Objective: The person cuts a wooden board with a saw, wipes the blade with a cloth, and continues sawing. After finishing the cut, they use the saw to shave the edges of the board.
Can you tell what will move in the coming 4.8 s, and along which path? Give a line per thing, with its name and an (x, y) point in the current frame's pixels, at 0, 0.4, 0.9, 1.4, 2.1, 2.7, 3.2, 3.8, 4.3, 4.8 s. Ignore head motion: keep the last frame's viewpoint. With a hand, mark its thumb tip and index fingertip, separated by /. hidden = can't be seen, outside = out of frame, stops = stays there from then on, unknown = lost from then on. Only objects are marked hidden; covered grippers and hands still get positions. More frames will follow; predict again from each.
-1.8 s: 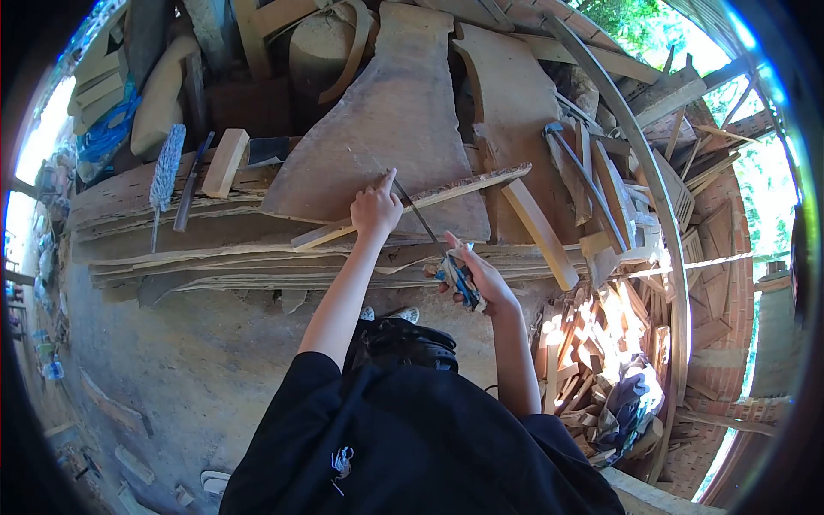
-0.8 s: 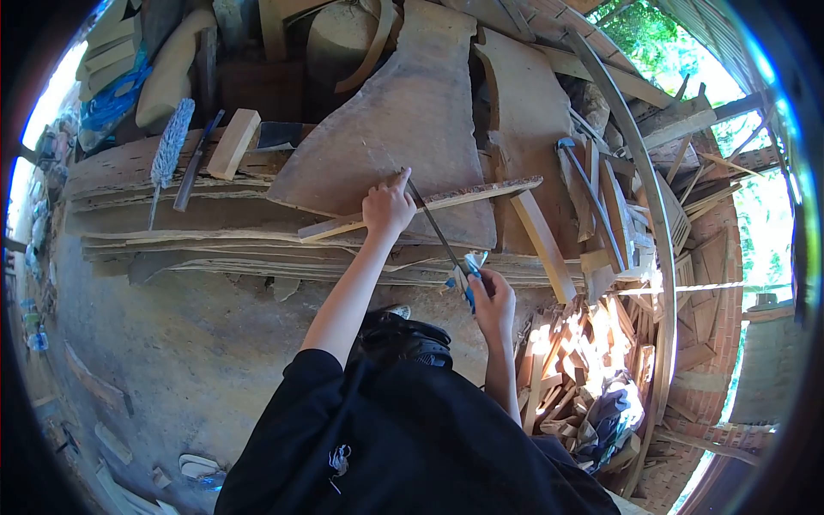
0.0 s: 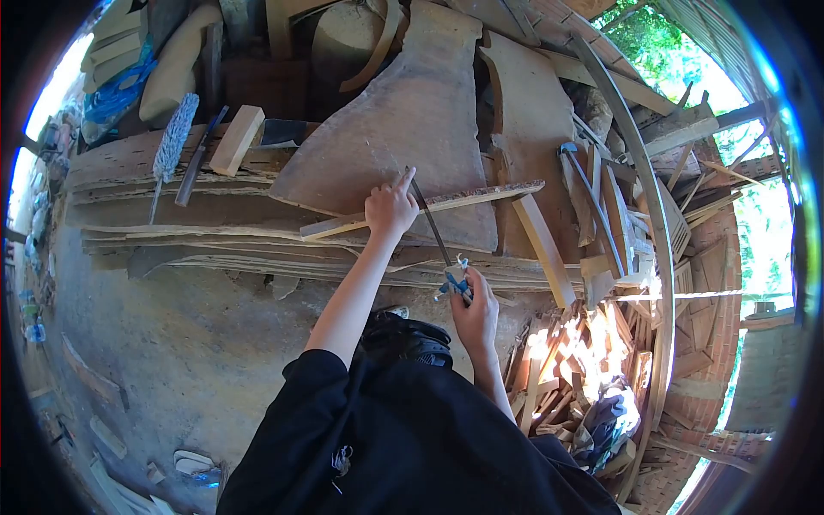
long narrow wooden board: (425, 206) (424, 206) (428, 206) (435, 206) (450, 214) (449, 205) (441, 201) (423, 192) stops
thin saw with cloth-wrapped handle: (439, 239) (439, 239) (434, 241) (430, 242) (432, 270) (446, 259) (442, 232) (446, 257) (468, 206) (439, 222)
left hand: (404, 195)/(409, 169) (404, 194)/(409, 167) (404, 195)/(414, 164) (404, 197)/(419, 164) (417, 217)/(417, 203) (412, 208)/(405, 208) (411, 204)/(407, 199) (407, 185)/(404, 181) (404, 195)/(400, 187) (400, 198)/(399, 191)
right hand: (459, 293)/(469, 270) (461, 294)/(468, 281) (444, 300)/(446, 294) (433, 296)/(430, 304) (450, 300)/(450, 305) (466, 291)/(466, 291) (470, 279)/(472, 281) (463, 315)/(463, 320) (462, 278)/(460, 286) (445, 275)/(449, 279)

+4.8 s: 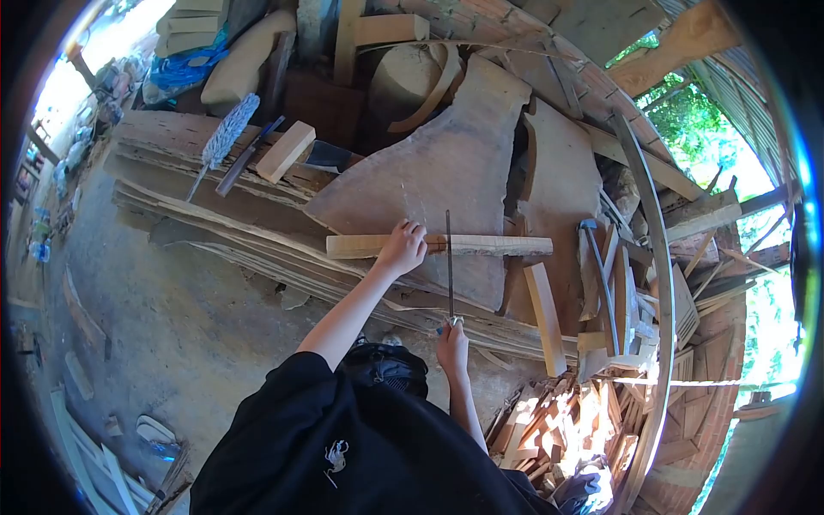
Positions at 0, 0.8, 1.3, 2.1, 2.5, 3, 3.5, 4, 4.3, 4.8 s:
thin saw with cloth-wrapped handle: (451, 273) (450, 259) (438, 237) (442, 248) (450, 262) (461, 272) (460, 278) (463, 282) (484, 293) (437, 242)
right hand: (446, 323)/(449, 327) (465, 305)/(469, 307) (452, 279)/(457, 279) (458, 288)/(461, 294) (464, 304)/(467, 312) (477, 310)/(479, 316) (477, 319)/(480, 324) (485, 326)/(487, 329) (500, 340)/(502, 343) (454, 283)/(459, 286)

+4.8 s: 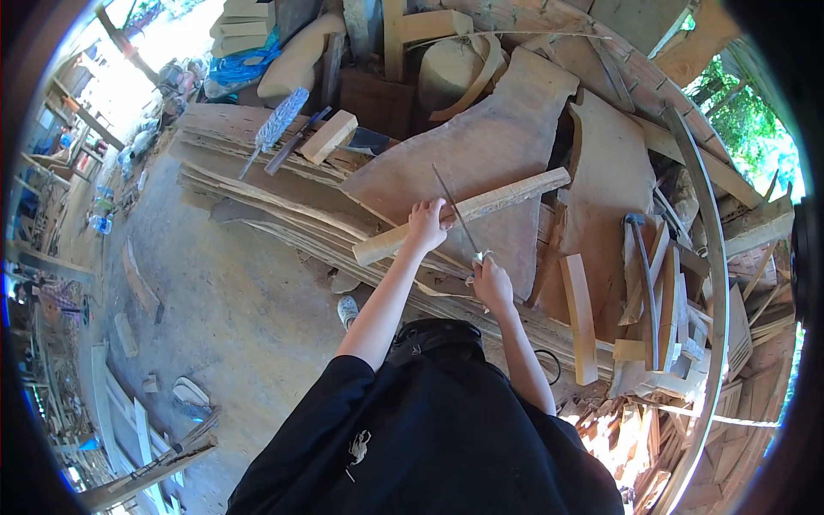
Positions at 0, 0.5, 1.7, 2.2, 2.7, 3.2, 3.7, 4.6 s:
thin saw with cloth-wrapped handle: (461, 220) (453, 199) (452, 200) (500, 289) (478, 232) (466, 218) (469, 227) (474, 246)
right hand: (476, 263)/(483, 268) (467, 238)/(474, 245) (466, 244)/(473, 250) (517, 336)/(523, 339) (491, 283)/(497, 288) (479, 262)/(485, 267) (485, 275)/(489, 274) (487, 290)/(494, 297)

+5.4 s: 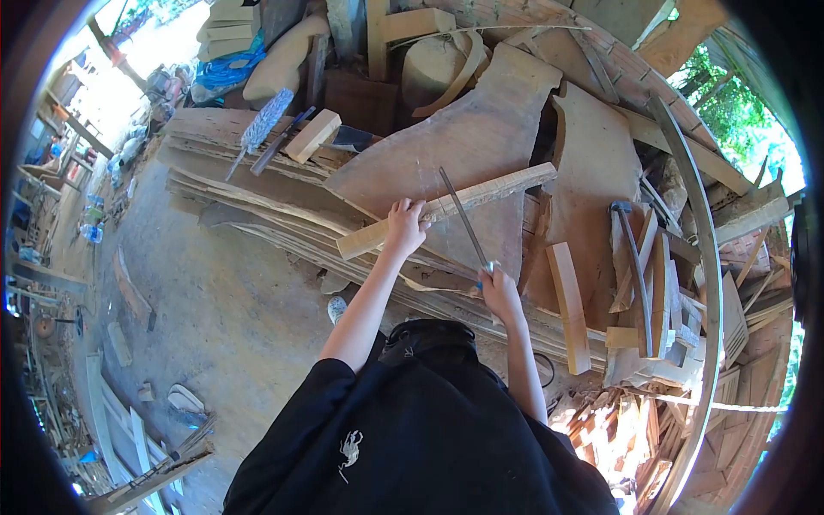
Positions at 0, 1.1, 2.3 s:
thin saw with cloth-wrapped handle: (469, 225) (449, 221) (449, 211)
right hand: (482, 270)/(488, 276) (463, 266)/(468, 270) (465, 251)/(472, 253)

